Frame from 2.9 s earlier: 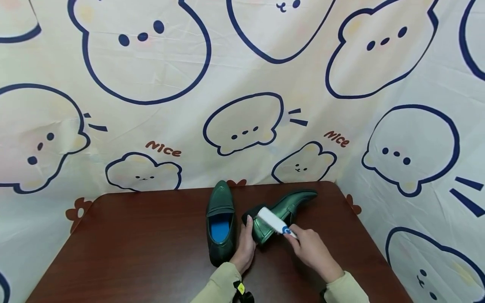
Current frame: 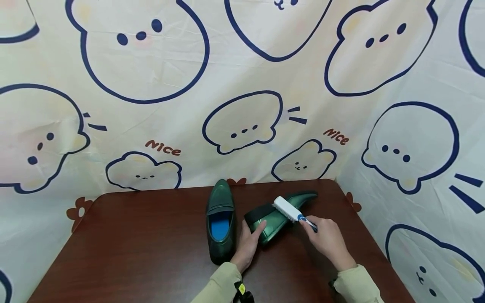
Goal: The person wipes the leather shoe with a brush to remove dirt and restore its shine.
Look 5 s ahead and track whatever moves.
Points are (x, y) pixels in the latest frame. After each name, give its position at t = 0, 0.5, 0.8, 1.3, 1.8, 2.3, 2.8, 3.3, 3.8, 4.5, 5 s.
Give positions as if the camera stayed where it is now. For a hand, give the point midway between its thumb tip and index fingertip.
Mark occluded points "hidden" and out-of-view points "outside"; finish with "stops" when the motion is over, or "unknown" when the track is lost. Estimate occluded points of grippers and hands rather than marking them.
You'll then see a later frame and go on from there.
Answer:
white and blue shoe brush: (296, 214) (300, 212) (306, 206) (293, 218) (310, 207) (290, 223) (305, 209) (305, 208) (304, 206) (299, 206) (316, 199)
right hand: (296, 222) (303, 219) (307, 215) (295, 225) (311, 217) (292, 233) (306, 217) (307, 219) (305, 218) (300, 215) (314, 211)

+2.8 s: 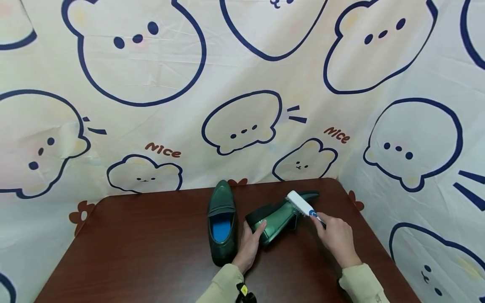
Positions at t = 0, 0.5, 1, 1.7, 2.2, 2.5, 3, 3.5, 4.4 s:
white and blue shoe brush: (307, 209) (307, 208) (306, 206) (300, 206) (317, 198) (317, 196) (305, 203) (314, 199) (306, 198)
right hand: (308, 217) (309, 219) (307, 218) (301, 215) (316, 210) (315, 210) (307, 211) (314, 211) (308, 208)

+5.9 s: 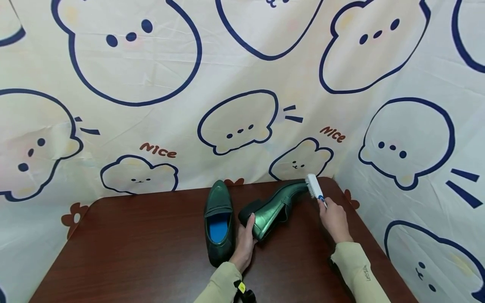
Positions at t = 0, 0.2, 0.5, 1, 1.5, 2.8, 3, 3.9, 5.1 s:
green leather loafer: (274, 209) (275, 209) (274, 209) (275, 209) (275, 210) (274, 209) (273, 209) (277, 211) (294, 191)
white and blue shoe brush: (318, 192) (317, 192) (300, 195) (317, 192) (319, 195) (316, 244) (316, 246) (316, 246) (324, 238)
left hand: (247, 214) (248, 214) (248, 214) (247, 214) (247, 214) (251, 221) (247, 223) (264, 226) (275, 197)
right hand: (316, 204) (314, 204) (302, 204) (317, 205) (318, 207) (317, 250) (316, 251) (311, 239) (296, 184)

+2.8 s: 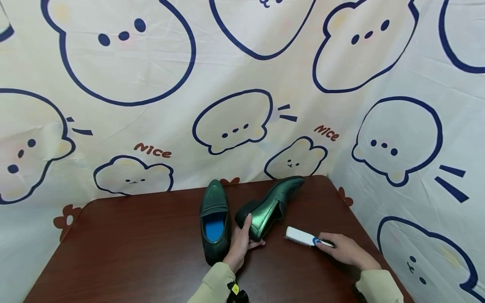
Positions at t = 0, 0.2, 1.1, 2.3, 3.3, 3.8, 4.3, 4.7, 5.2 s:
green leather loafer: (270, 207) (269, 207) (273, 210) (289, 189) (315, 187) (317, 198) stops
left hand: (247, 220) (243, 222) (260, 225) (270, 195) (309, 224) (317, 228) (321, 231) (324, 233) (306, 227)
right hand: (312, 247) (311, 248) (307, 236) (290, 183) (314, 177) (314, 186) (314, 187) stops

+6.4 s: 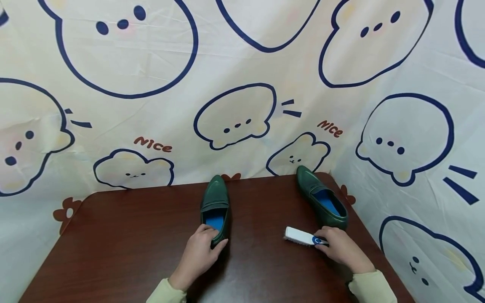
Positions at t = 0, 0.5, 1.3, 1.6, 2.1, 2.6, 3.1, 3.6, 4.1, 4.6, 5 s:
green leather loafer: (216, 212) (216, 215) (231, 219) (230, 216) (227, 208) stops
white and blue shoe brush: (309, 239) (303, 226) (299, 224) (292, 214) (270, 215) (268, 213) (214, 223) (213, 220) (214, 220) (213, 222) (227, 213)
left hand: (220, 242) (208, 240) (205, 242) (200, 221) (201, 210) (200, 216) (200, 222) stops
right hand: (310, 244) (306, 233) (301, 228) (293, 218) (274, 221) (272, 218) (222, 229) (221, 224) (222, 224) (222, 225) (233, 219)

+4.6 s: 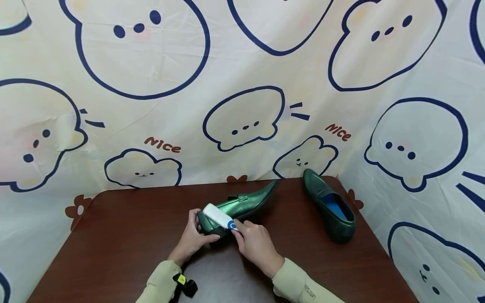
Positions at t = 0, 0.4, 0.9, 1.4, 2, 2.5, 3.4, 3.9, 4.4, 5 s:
white and blue shoe brush: (226, 221) (239, 211) (215, 228) (244, 211) (255, 209) (249, 212) (273, 197) (247, 214) (266, 201) (262, 205)
left hand: (206, 222) (206, 223) (207, 223) (206, 220) (204, 217) (205, 217) (206, 218) (205, 218) (206, 218) (215, 209)
right hand: (229, 226) (240, 221) (218, 232) (245, 219) (255, 214) (251, 216) (273, 205) (249, 219) (267, 208) (264, 212)

